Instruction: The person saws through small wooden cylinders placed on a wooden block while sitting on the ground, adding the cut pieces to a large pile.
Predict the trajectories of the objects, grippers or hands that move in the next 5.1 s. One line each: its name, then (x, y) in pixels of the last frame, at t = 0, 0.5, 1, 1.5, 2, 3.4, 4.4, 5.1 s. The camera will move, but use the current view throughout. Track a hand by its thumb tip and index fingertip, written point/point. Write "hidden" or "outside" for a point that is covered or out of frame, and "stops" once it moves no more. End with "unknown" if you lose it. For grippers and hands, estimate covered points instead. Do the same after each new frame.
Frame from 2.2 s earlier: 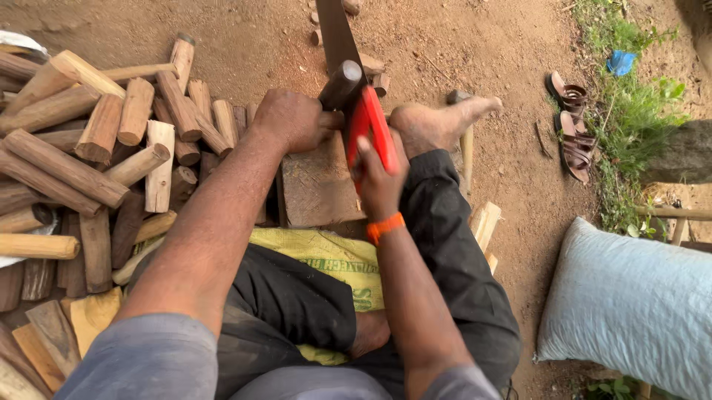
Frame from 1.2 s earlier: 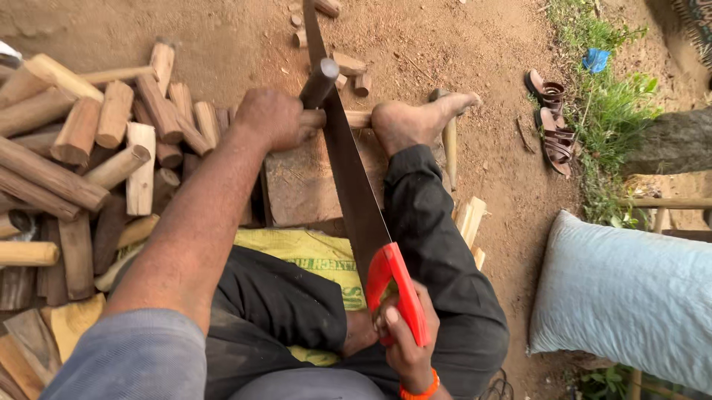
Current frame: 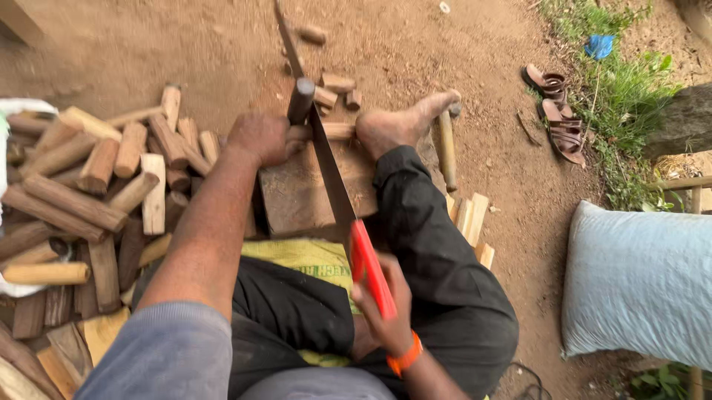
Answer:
hand saw with red handle: (335, 183) (389, 237) (393, 223) (365, 217) (348, 206) (331, 138) (477, 167) (453, 161)
brown wooden cylinder: (303, 132) (284, 134) (289, 137) (294, 131) (298, 124) hidden hidden (324, 62)
brown wooden cylinder: hidden (321, 131) (323, 136) (308, 130) (346, 128) (346, 128) hidden (344, 60)
left hand: (306, 137)/(281, 136) (289, 150)/(276, 125) (273, 137)/(268, 126) (267, 136)/(271, 116) (300, 118)/(271, 130) (308, 113)/(274, 125) (351, 101)/(340, 83) (340, 78)/(337, 75)
right hand: (353, 284)/(366, 254) outside/(444, 367) (434, 381)/(441, 337) (411, 362)/(414, 314) (383, 344)/(391, 302) (352, 217)/(356, 189) (508, 289)/(498, 250) (501, 278)/(488, 241)

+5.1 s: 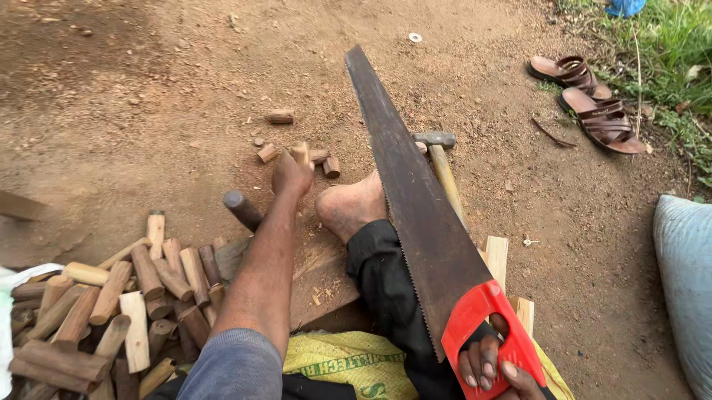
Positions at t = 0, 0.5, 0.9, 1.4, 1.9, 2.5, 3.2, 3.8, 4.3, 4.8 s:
hand saw with red handle: (425, 228) (434, 233) (411, 234) (395, 226) (407, 264) (402, 240) (396, 265) (338, 334) (326, 350) (344, 335)
brown wooden cylinder: (298, 157) (186, 245) outside outside stops
brown wooden cylinder: (306, 154) (201, 239) outside outside stops
pale wooden cylinder: hidden hidden outside outside outside outside (166, 307) (211, 302) (229, 273) (265, 269)
left hand: (307, 171)/(307, 167) (205, 255)/(191, 234) outside outside outside outside (163, 304)/(137, 278) (208, 313)/(191, 293) (229, 284)/(209, 271) (265, 279)/(258, 255)
right hand: (513, 365)/(493, 312) (507, 353)/(493, 317) (483, 337)/(473, 303) (476, 326)/(469, 298) (473, 329)/(465, 306) (473, 334)/(468, 305) (460, 399)/(462, 349) outside outside outside

